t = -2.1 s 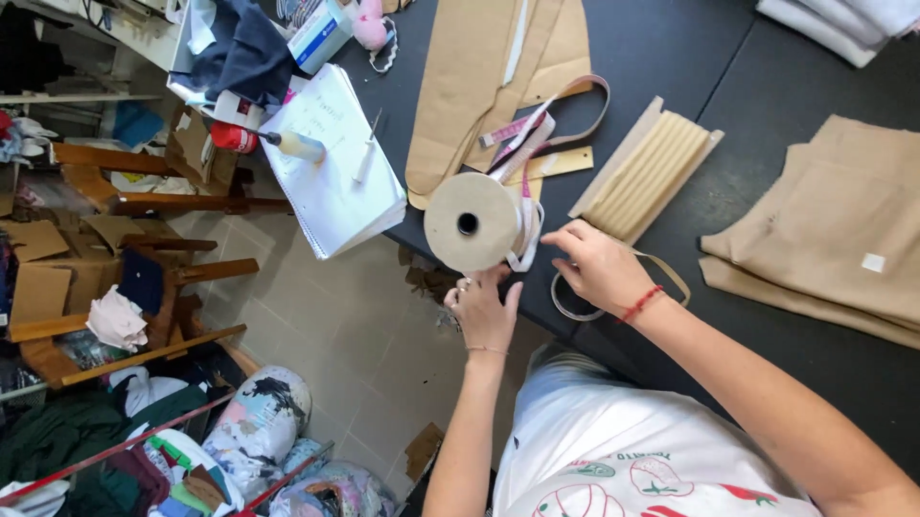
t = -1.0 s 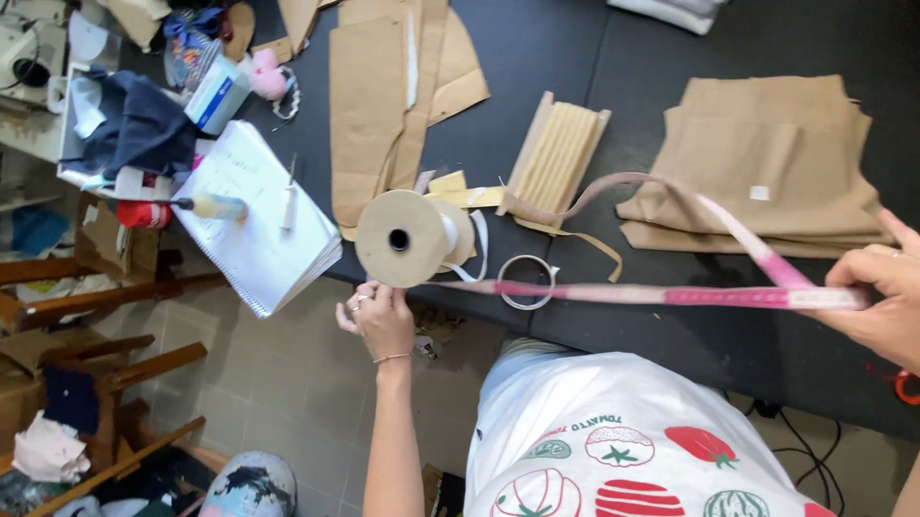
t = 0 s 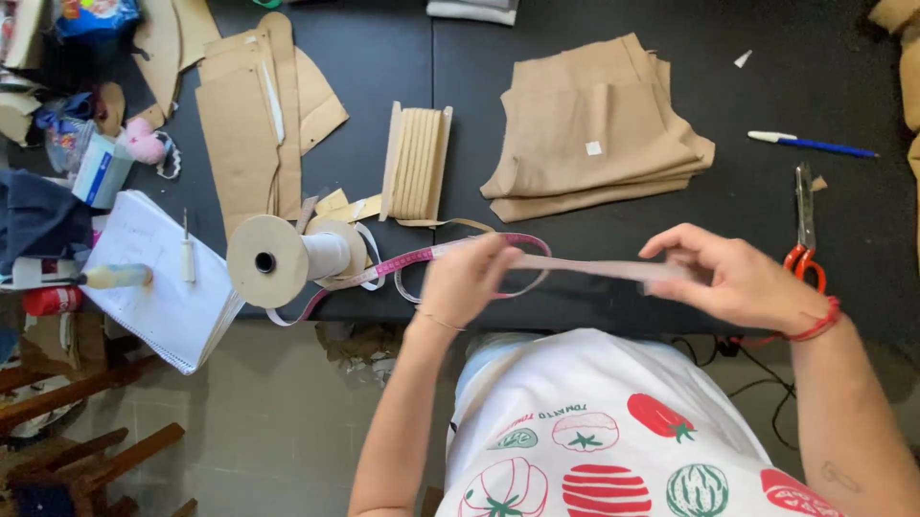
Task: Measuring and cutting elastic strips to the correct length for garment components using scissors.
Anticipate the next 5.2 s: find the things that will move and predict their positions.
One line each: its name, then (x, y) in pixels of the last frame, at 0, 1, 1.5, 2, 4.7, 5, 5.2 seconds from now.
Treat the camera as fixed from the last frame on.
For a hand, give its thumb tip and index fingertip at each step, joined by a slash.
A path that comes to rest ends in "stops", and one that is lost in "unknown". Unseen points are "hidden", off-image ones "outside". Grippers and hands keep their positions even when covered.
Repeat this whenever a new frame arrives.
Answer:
pink and white measuring tape: (553, 264) (587, 245) (512, 247) (335, 238) stops
spool of white elastic: (295, 258) (295, 258) (295, 258) (289, 261) hidden hidden (277, 152)
left hand: (511, 250)/(494, 264) (506, 246)/(483, 252) (482, 248)/(472, 255) (308, 273)/(238, 285) unknown
right hand: (656, 286)/(646, 264) (785, 244)/(792, 237) unknown

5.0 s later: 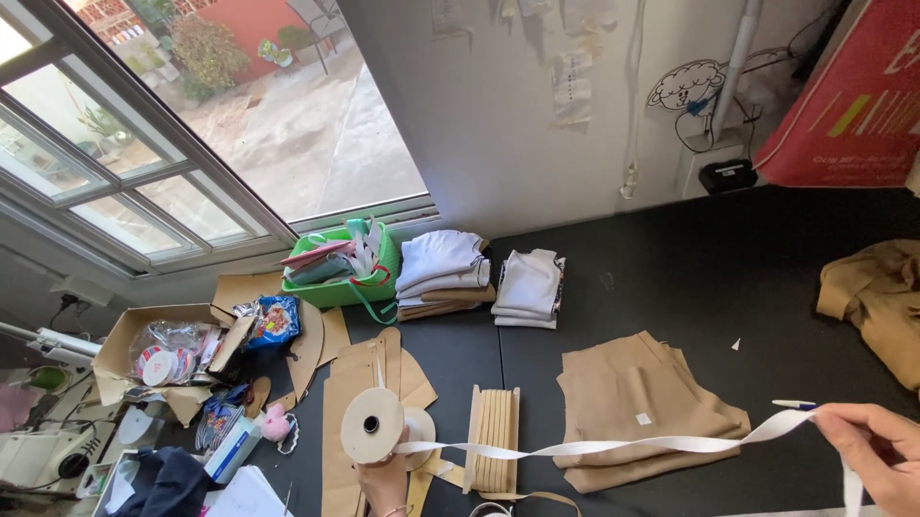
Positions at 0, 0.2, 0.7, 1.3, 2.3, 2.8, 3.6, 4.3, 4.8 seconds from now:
red-handled scissors: (910, 484) (910, 484) (910, 484) (910, 484) (910, 484) (910, 484) (910, 484) (910, 484) outside
right hand: (823, 422)/(810, 421) (816, 431)/(806, 426) (766, 449)/(754, 445) (674, 515)/(671, 513) outside outside (913, 516)/outside (916, 516)/outside outside

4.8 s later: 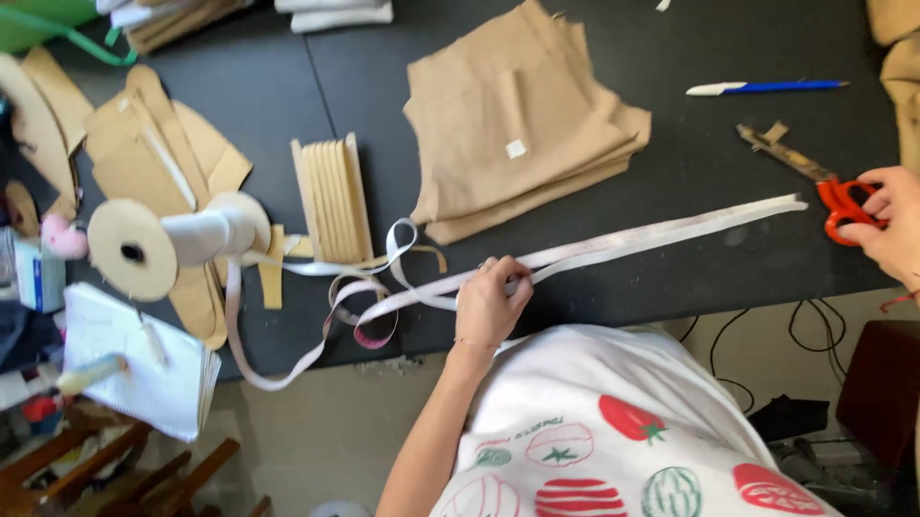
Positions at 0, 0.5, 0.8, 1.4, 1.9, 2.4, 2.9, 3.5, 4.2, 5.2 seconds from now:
red-handled scissors: (824, 180) (739, 274) (605, 328) (594, 303) (764, 254) (871, 169) (843, 178) (668, 313) (598, 305) (779, 111)
cut white elastic strip: hidden hidden hidden (640, 225) (640, 225) (640, 225) (640, 225) (640, 225) (640, 225) (591, 225)
cut white elastic strip: hidden hidden hidden hidden hidden hidden hidden hidden (650, 210) (593, 214)
left hand: (522, 280)/(523, 281) (536, 269)/(538, 263) (534, 258)/(528, 244) (549, 284)/(532, 275) (621, 300)/(615, 291) (573, 265)/(561, 276) (514, 269)/(509, 273) (529, 252)/(529, 259) (521, 280)/(506, 275) (512, 111)/(496, 85)
right hand: (843, 229)/(859, 179) (745, 331)/(715, 317) (634, 364)/(611, 366) (581, 344)/(594, 320) (696, 282)/(723, 268) (816, 187)/(853, 180) (803, 184)/(815, 189) (678, 322)/(658, 327) (598, 342)/(605, 312) (611, 221)/(614, 215)

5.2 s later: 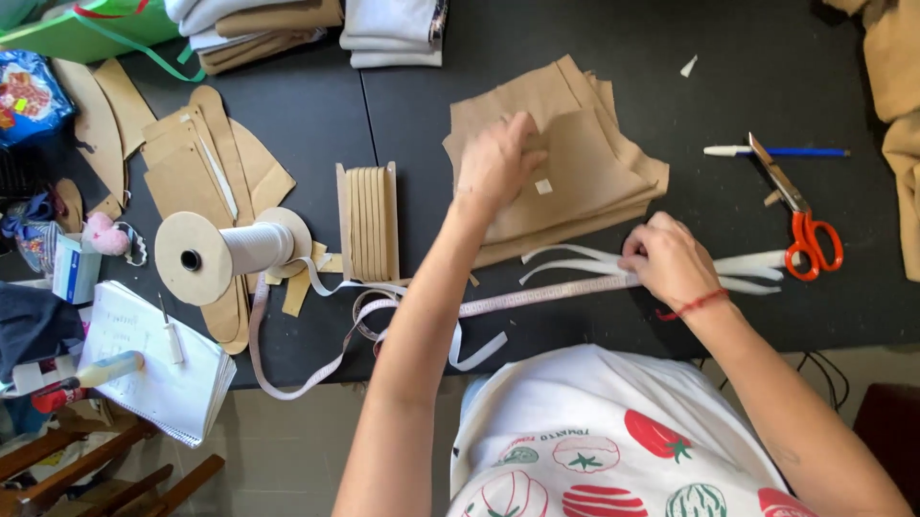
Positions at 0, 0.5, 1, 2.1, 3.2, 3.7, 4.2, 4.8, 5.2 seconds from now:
cut white elastic strip: (611, 267) hidden hidden (621, 257) (685, 167) (802, 215) (781, 200) (823, 234) (819, 232)
tan fabric piece: (553, 158) (587, 255) (538, 203) (534, 156) outside stops
tan fabric piece: hidden hidden hidden hidden (541, 134) outside (736, 93) (736, 93) hidden
tan fabric piece: hidden hidden hidden hidden hidden (506, 132) (524, 126) (540, 15) (722, 96)
left hand: (543, 159)/(531, 135) (615, 309)/(618, 296) (616, 274)/(614, 267) (545, 184)/(565, 146) (552, 199)/(530, 198) outside/(652, 0) (543, 222)/(532, 202) (481, 22)/(481, 48) (581, 127)/(629, 106)

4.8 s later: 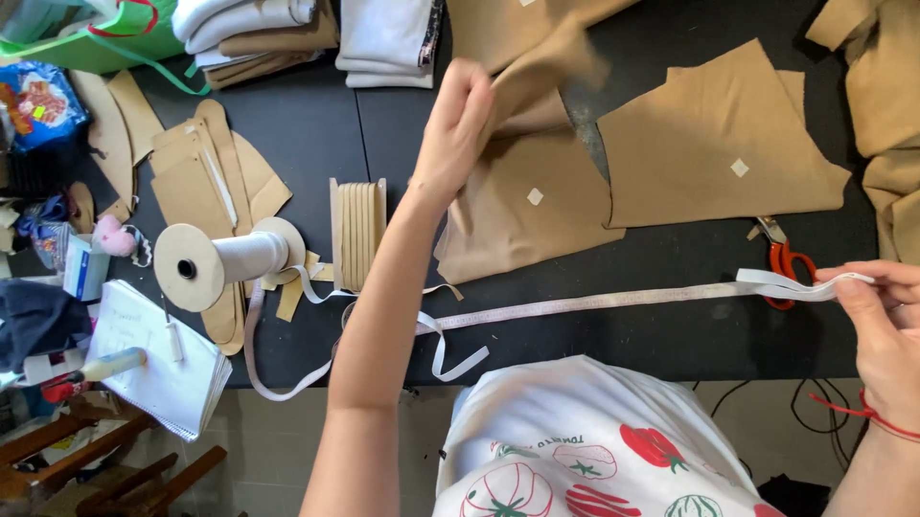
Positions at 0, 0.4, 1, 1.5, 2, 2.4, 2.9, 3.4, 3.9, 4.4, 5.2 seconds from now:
cut white elastic strip: (798, 289) (798, 286) (749, 241) (575, 128) hidden hidden hidden hidden hidden hidden hidden
tan fabric piece: (535, 79) (717, 143) stops
tan fabric piece: (525, 201) (525, 201) (516, 190) (516, 250) (503, 196) (505, 185) outside (498, 53) (498, 53) (498, 53) hidden
left hand: (481, 80)/(481, 103) (579, 165)/(625, 147) (518, 157)/(507, 159) (568, 322)/(576, 322) (527, 188)/(511, 180) (484, 240)/(473, 239) outside (443, 316)/(444, 321) (493, 349)/(492, 331) (560, 333)/(555, 330) (512, 326)/(502, 328)
right hand: (842, 273)/(846, 268) (841, 272)/(828, 274) (780, 217)/(790, 212) (578, 206)/(573, 204) (593, 239)/(590, 218) (554, 246)/(537, 213) unknown

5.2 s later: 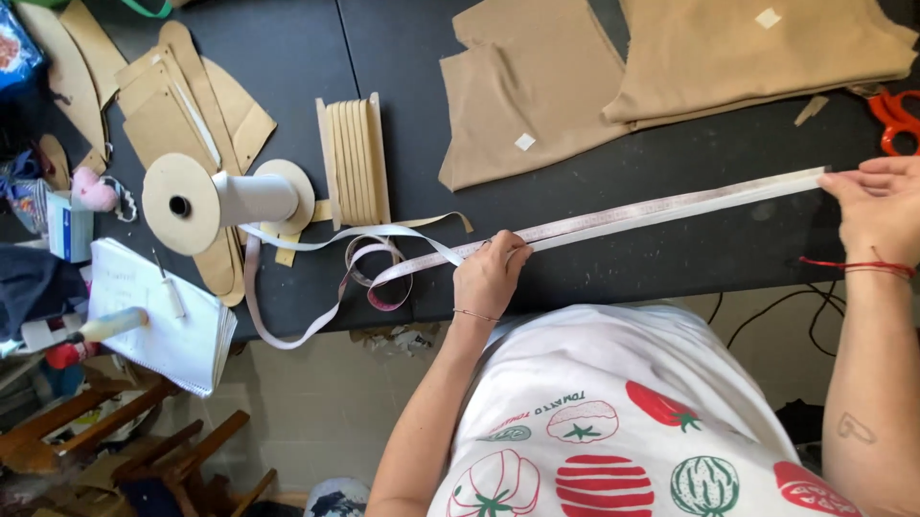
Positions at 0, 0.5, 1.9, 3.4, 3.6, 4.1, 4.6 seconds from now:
red-handled scissors: (891, 112) (891, 112) (862, 138) (660, 239) (688, 242) outside (858, 196)
left hand: (527, 248)/(516, 251) (509, 248)/(504, 251) (526, 243)/(523, 247) (606, 278)/(587, 268) (618, 281)/(600, 267) (550, 254)/(544, 260) (516, 252)/(508, 254)
right hand: (821, 172)/(866, 165) (826, 171)/(861, 164) (855, 177)/(887, 131) (612, 279)/(637, 261) (625, 281)/(653, 260) (830, 200)/(869, 195) (844, 175)/(847, 181)

